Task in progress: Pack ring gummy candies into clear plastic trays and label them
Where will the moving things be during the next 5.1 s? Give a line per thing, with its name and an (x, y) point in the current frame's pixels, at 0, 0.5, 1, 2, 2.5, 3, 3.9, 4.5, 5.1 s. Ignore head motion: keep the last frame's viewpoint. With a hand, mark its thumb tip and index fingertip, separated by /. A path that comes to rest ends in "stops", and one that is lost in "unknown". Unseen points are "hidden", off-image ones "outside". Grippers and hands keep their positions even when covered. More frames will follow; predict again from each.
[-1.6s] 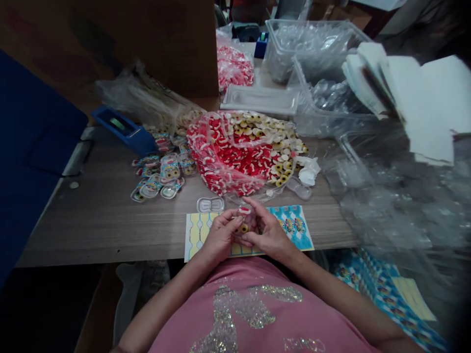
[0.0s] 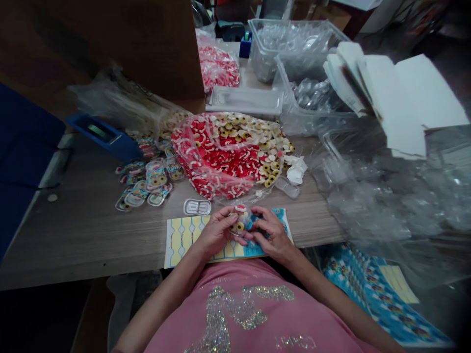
clear plastic tray filled with gummies: (240, 221) (243, 225) (239, 224) (229, 227) (230, 221) (231, 224) (228, 232) (230, 225) (223, 212)
blue patterned label sticker: (252, 222) (289, 209) (241, 234) (222, 233) (224, 223) (230, 231) (224, 241) (226, 230) (217, 221)
left hand: (240, 217)/(243, 214) (246, 220)/(248, 218) (241, 237)/(246, 222) (234, 243)/(243, 237) (239, 225)/(242, 224) (238, 227)/(238, 226) (232, 236)/(220, 206) (227, 229)/(218, 205) (225, 217)/(223, 215)
right hand: (256, 230)/(251, 232) (289, 211)/(292, 211) (256, 225)/(260, 227) (242, 226)/(240, 231) (243, 223)/(239, 227) (242, 222)/(245, 213) (236, 229)/(232, 235) (231, 236)/(230, 232) (232, 213)/(223, 189)

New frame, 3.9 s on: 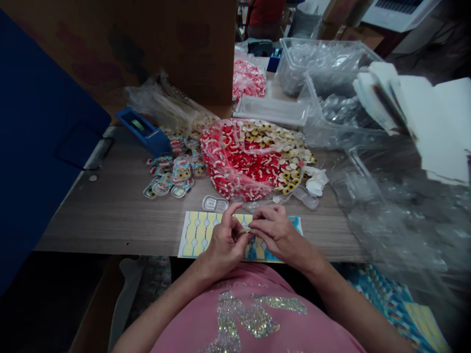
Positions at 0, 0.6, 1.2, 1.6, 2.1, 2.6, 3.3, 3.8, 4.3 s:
clear plastic tray filled with gummies: (247, 229) (248, 223) (243, 210) (244, 201) (246, 217) (232, 208) (250, 221) (178, 170) hidden
blue patterned label sticker: (249, 232) (250, 224) (243, 215) (246, 206) (247, 218) (235, 212) (252, 223) hidden hidden
clear plastic tray: (216, 204) (216, 204) (216, 204) (216, 204) (216, 204) (216, 204) (216, 204) (215, 205) (206, 194)
left hand: (249, 234)/(241, 204) (246, 226)/(239, 203) (246, 214)/(242, 213) (243, 208)/(238, 204) (245, 220)/(245, 220) (233, 214)/(233, 212) (252, 227)/(252, 223) (186, 162)/(182, 154) (200, 198)/(197, 187)
right hand: (254, 228)/(249, 233) (249, 234)/(249, 230) (251, 212)/(246, 187) (255, 212)/(253, 210) (252, 220)/(247, 219) (237, 216)/(232, 206) (253, 216)/(246, 214) (226, 212)/(227, 216) (219, 203)/(219, 208)

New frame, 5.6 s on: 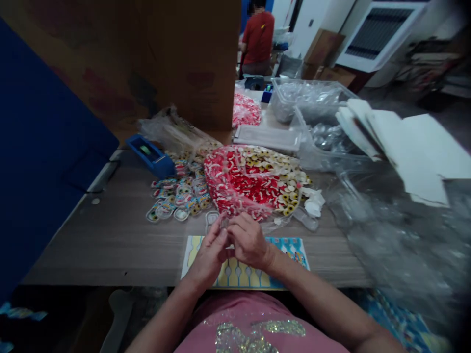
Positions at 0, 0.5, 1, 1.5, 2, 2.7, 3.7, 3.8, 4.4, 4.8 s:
clear plastic tray: (227, 228) (256, 233) (258, 233) (247, 235) (253, 226) (250, 227) (251, 230) (252, 229) (250, 234) (259, 236)
red and white gummy: hidden hidden (256, 220) (245, 227) (250, 218) (248, 219) (249, 219) (248, 218) (247, 225) (255, 228)
yellow ring gummy: hidden hidden hidden (285, 202) (270, 213) (247, 231) (245, 238) (246, 236) (244, 242) (248, 242)
yellow ring gummy: hidden hidden hidden hidden hidden hidden (282, 213) (266, 231) (259, 239) (254, 245)
left hand: (225, 228)/(226, 213) (254, 221)/(254, 212) (259, 219)/(259, 215) (250, 224)/(249, 222) (245, 214)/(252, 213) (243, 216)/(251, 215) (244, 214)/(253, 220) (245, 213)/(253, 217) (245, 221)/(251, 221) (251, 220)/(256, 224)
right hand: (231, 234)/(226, 240) (267, 197)/(266, 201) (261, 219)/(258, 218) (284, 202)/(280, 203) (262, 228)/(260, 231) (253, 232)/(248, 229) (283, 217)/(279, 205) (269, 231)/(265, 225) (251, 240)/(247, 233) (296, 225)/(287, 219)

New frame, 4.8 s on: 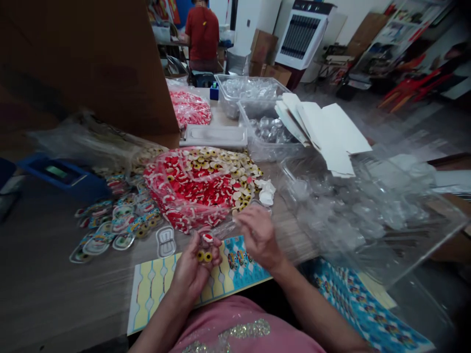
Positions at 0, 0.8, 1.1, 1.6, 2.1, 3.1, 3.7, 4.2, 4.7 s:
clear plastic tray: (206, 249) (202, 253) (191, 256) (184, 257) (196, 253) (210, 253) (207, 252) (201, 249) (189, 247)
red and white gummy: (208, 237) (204, 241) (194, 244) (187, 245) (198, 241) (210, 242) (212, 245) (210, 248) (196, 243)
yellow ring gummy: (201, 256) (198, 260) (186, 263) (178, 265) (190, 261) (207, 266) (200, 254) (191, 249) hidden
yellow ring gummy: (208, 257) (204, 261) (193, 265) (185, 266) (198, 261) (213, 264) (202, 262) hidden hidden
clear plastic lid: hidden hidden hidden (262, 170) (266, 178) (210, 251) (207, 252) (201, 249) (189, 247)
left hand: (203, 231)/(209, 233) (201, 236)/(206, 234) (190, 239)/(196, 236) (183, 240)/(191, 238) (188, 233)/(200, 234) (212, 244)/(214, 224) (205, 249)/(210, 243) (207, 247)/(212, 244) (193, 241)/(199, 243)
right hand: (245, 225)/(236, 220) (263, 190)/(260, 185) (259, 168)/(263, 163) (259, 172)/(262, 165) (261, 181)/(264, 168) (212, 238)/(212, 229) (216, 238)/(216, 225) (215, 251)/(207, 227) (231, 235)/(225, 232)

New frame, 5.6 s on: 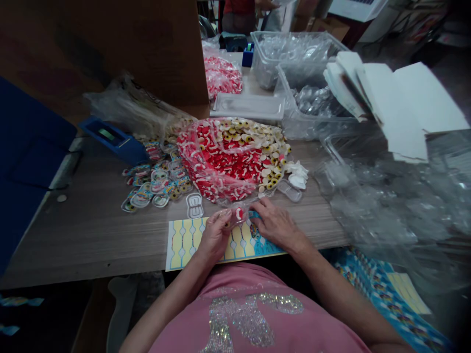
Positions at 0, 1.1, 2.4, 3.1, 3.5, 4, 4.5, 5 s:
red and white gummy: (240, 215) (241, 213) (247, 221) hidden hidden hidden hidden hidden
blue patterned label sticker: (254, 229) (255, 233) (300, 220) (246, 225) (242, 226) stops
left hand: (233, 214)/(233, 212) (234, 212)/(234, 211) (245, 218)/(250, 222) (245, 222)/(244, 227) (242, 223)/(238, 232) (240, 225)/(237, 233) (238, 224)/(236, 231) (239, 226)/(232, 234)
right hand: (255, 218)/(252, 213) (258, 219)/(254, 222) (290, 228)/(288, 228) (250, 223)/(250, 227) (248, 225)/(247, 229) (246, 228)/(246, 233) stops

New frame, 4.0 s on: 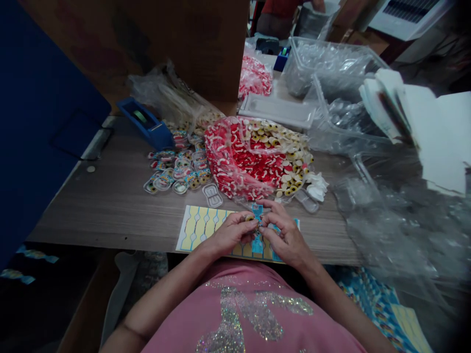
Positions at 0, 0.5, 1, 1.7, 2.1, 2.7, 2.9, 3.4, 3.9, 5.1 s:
clear plastic tray: (255, 222) (254, 222) (254, 221) (252, 219) (252, 222) (256, 227) (255, 226) (253, 222) (252, 218) (242, 213)
red and white gummy: hidden hidden hidden hidden hidden hidden hidden (261, 225) hidden (243, 208)
clear plastic lid: (255, 222) (254, 222) (254, 221) (252, 219) (252, 222) (256, 227) (255, 226) (253, 222) (252, 218) (242, 213)
blue patterned label sticker: (258, 227) (256, 225) (257, 225) (255, 224) (253, 228) (257, 228) (256, 229) (251, 229) (252, 220) (242, 216)
left hand: (260, 222)/(254, 230) (259, 221)/(254, 228) (260, 223)/(250, 230) (258, 222)/(249, 227) (258, 227)/(251, 232) (260, 231)/(254, 236) (257, 229)/(252, 234) (254, 223)/(248, 218) (256, 224)/(253, 220) (243, 219)/(237, 214)
right hand: (264, 227)/(263, 232) (261, 227)/(262, 232) (262, 226)/(261, 231) (261, 224)/(259, 226) (263, 220)/(254, 218) (263, 222)/(259, 195) (267, 222)/(261, 212) (254, 230)/(248, 226) (257, 222)/(259, 226) (248, 217)/(243, 212)

